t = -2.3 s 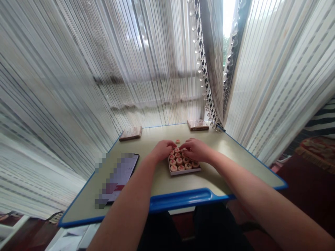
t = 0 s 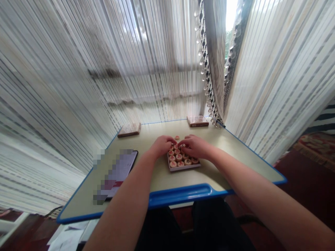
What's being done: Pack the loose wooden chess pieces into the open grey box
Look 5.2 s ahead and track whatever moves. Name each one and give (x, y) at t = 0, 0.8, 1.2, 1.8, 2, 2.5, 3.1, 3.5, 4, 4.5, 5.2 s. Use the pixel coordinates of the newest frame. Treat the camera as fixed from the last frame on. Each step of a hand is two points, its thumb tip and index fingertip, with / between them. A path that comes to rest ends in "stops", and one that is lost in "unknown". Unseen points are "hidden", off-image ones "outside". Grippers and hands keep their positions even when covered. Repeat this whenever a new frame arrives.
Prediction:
round wooden chess piece: (177, 138) (177, 138) (177, 138) (177, 138) (177, 138) (181, 139) (189, 140) (188, 139) (190, 139) (186, 135) (180, 137)
left hand: (169, 144)/(176, 144) (169, 144)/(176, 143) (169, 143)/(176, 142) (170, 136)/(174, 137) (169, 137)/(173, 137) (166, 141)/(171, 139) (166, 141)/(171, 139) (181, 149)/(180, 137) (180, 150)/(181, 139) (178, 142)/(177, 138) (181, 140)/(180, 138)
right hand: (182, 148)/(177, 146) (182, 147)/(178, 146) (183, 146)/(178, 145) (184, 138)/(177, 139) (184, 137)/(178, 137) (190, 139)/(180, 138) (188, 139)/(188, 140) (188, 138)/(188, 139) (189, 139)/(190, 140) (185, 136)/(186, 134) (182, 140)/(180, 137)

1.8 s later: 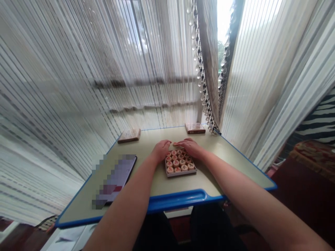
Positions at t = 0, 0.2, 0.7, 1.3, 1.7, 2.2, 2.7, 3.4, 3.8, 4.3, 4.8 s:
round wooden chess piece: (174, 144) (174, 144) (179, 146) (186, 146) (186, 145) (187, 146) (183, 142) (178, 143) stops
left hand: (169, 142)/(172, 143) (168, 143)/(172, 144) (164, 147)/(170, 145) (164, 147)/(170, 146) (178, 155)/(178, 144) (177, 156)/(179, 145) (176, 148)/(175, 144) (179, 146)/(178, 144) stops
right hand: (182, 145)/(176, 146) (182, 144)/(176, 144) (187, 145)/(178, 145) (186, 146)/(186, 147) (186, 145)/(186, 145) (187, 145)/(188, 146) (183, 143)/(184, 141) (180, 147)/(178, 144) stops

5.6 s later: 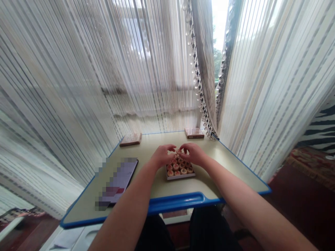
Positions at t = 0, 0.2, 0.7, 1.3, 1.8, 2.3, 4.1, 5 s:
left hand: (173, 155)/(177, 148) (169, 153)/(173, 148) (164, 163)/(171, 161) (176, 177)/(176, 169) (177, 176)/(178, 173) (175, 175)/(179, 172) (177, 178)/(172, 160) (178, 178)/(172, 161)
right hand: (179, 154)/(180, 152) (176, 160)/(177, 158) (180, 173)/(179, 170) (178, 175)/(179, 172) (178, 174)/(178, 173) (179, 174)/(177, 173) (193, 159)/(190, 153) (189, 158)/(186, 157)

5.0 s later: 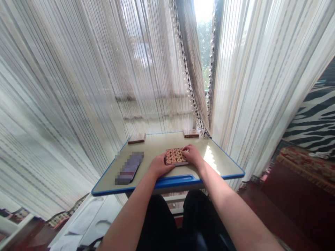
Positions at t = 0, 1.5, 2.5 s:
left hand: (175, 166)/(171, 154) (173, 158)/(171, 155) (164, 152)/(166, 152)

